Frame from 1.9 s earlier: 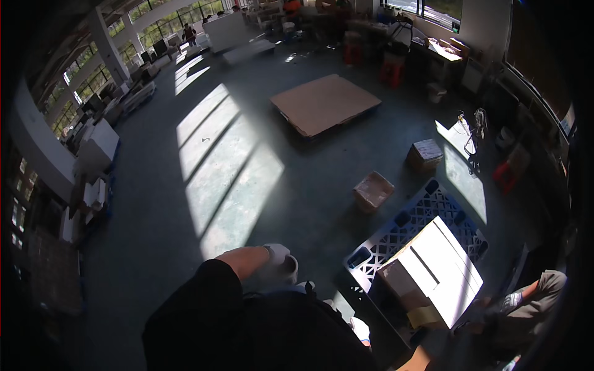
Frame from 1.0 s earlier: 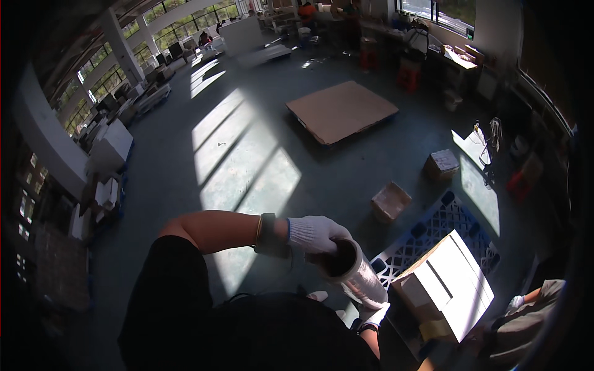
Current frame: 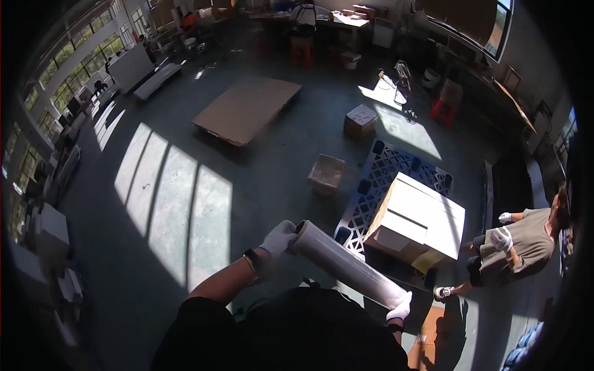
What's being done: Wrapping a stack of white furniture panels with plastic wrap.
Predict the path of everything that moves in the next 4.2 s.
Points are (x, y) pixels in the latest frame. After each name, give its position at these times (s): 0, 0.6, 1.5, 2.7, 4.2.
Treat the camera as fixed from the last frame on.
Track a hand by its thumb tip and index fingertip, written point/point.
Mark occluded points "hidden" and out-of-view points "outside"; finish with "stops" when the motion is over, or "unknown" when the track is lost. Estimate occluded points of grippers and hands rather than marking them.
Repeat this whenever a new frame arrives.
roll of clear plastic wrap: (349, 266) (366, 290) (354, 304) (434, 311) (440, 316)
left hand: (298, 234)/(298, 231) (331, 227)/(334, 235) (328, 241)/(316, 249) (430, 259)/(431, 254) (468, 255)/(466, 260)
right hand: (410, 292)/(401, 291) (403, 340)/(394, 338) (388, 348)/(379, 350) (439, 365)/(446, 360) outside

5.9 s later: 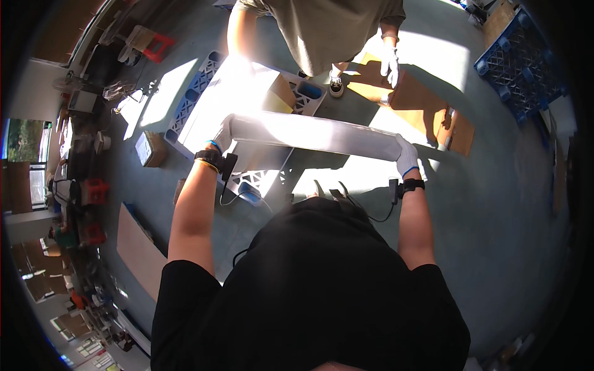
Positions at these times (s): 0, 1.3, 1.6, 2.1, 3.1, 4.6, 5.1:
roll of clear plastic wrap: (316, 134) (318, 127) (318, 125) (316, 126) (327, 125) (329, 117) (326, 119)
left hand: (234, 114)/(243, 117) (230, 108)/(235, 111) (221, 104)/(225, 104) (223, 109)/(224, 108) (232, 119)/(236, 119) (236, 126)/(247, 130) (233, 127)/(245, 129)
right hand: (399, 135)/(393, 136) (395, 143)/(393, 132) (392, 138)/(391, 131) (390, 136)/(389, 132) (398, 138)/(399, 133) (407, 115)/(407, 111) (403, 115)/(403, 113)

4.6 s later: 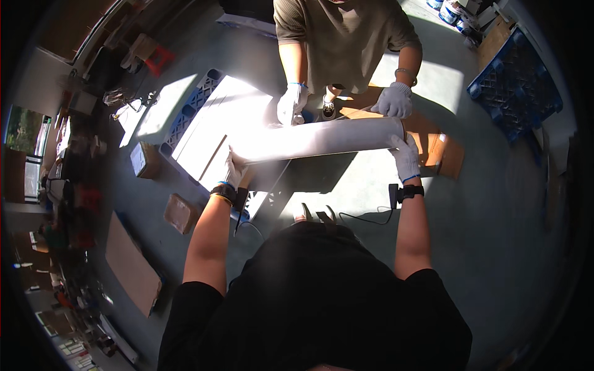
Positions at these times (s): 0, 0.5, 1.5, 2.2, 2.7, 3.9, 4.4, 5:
roll of clear plastic wrap: (317, 139) (315, 141) (313, 147) (319, 162) (323, 159) (253, 219) (243, 229) (242, 238)
left hand: (227, 144)/(238, 149) (224, 145)/(236, 148) (225, 150)/(235, 150) (244, 159)/(249, 161) (257, 157)/(259, 156) (207, 198)/(203, 197) (203, 220)/(196, 218) (210, 234)/(205, 231)
right hand: (395, 137)/(395, 133) (390, 138)/(391, 135) (387, 143)/(386, 141) (395, 152)/(393, 152) (394, 157)/(400, 148) (308, 243)/(317, 236) (302, 248)/(299, 248) (296, 253)/(291, 250)

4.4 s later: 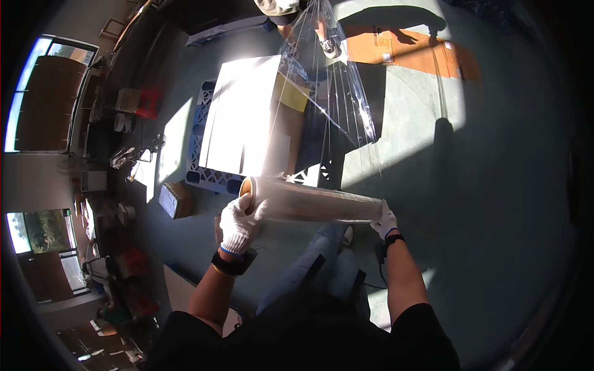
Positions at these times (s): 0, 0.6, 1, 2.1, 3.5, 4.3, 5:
roll of clear plastic wrap: (316, 204) (318, 217) (302, 223) (268, 246) (216, 235) (208, 223) (222, 192)
left hand: (266, 204)/(256, 207) (282, 220)/(273, 220) (277, 237)/(270, 232) (259, 257)/(254, 253) (189, 226)/(185, 221) (186, 206)/(179, 203) (183, 183)/(181, 177)
right hand: (384, 202)/(380, 205) (378, 213)/(371, 214) (351, 221)/(361, 208) (312, 223)/(307, 225) (270, 232)/(270, 235) (253, 232)/(259, 226) (250, 220)/(249, 221)

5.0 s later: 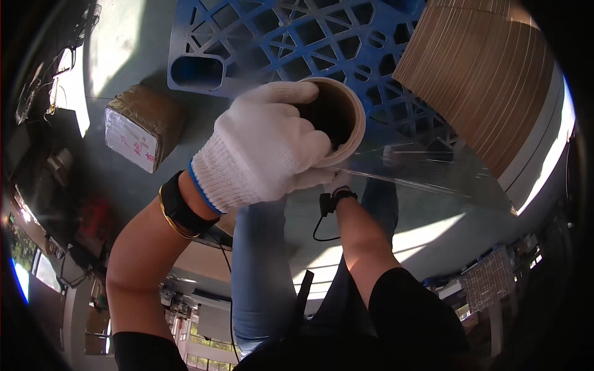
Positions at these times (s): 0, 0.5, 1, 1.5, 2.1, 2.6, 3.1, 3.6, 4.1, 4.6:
roll of clear plastic wrap: (325, 128) (197, 50) outside outside outside (228, 4) (224, 22) (220, 26) outside outside
right hand: (334, 160)/(324, 156) (248, 91)/(242, 97) (261, 10)/(252, 24) (367, 7)/(330, 13) outside (433, 3)/outside (468, 11)/(468, 28) outside/(489, 7) unknown

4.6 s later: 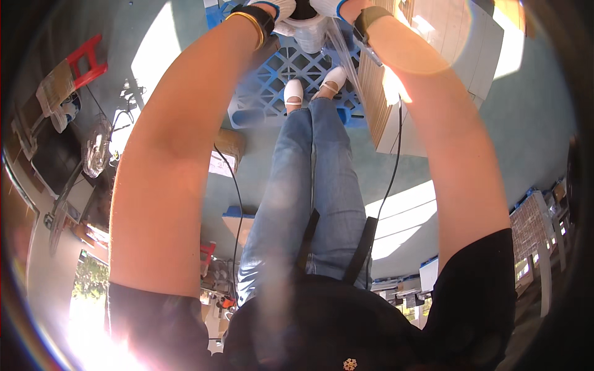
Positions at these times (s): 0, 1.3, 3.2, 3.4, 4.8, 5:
roll of clear plastic wrap: (304, 20) outside outside stops
left hand: (281, 26)/(274, 17) outside (249, 118)/(260, 117) (260, 118)/(267, 121) (305, 104)/(312, 108) (290, 109)/(299, 113)
right hand: outside (349, 56)/(347, 56) (345, 1)/outside (335, 7)/outside outside (383, 6)/outside

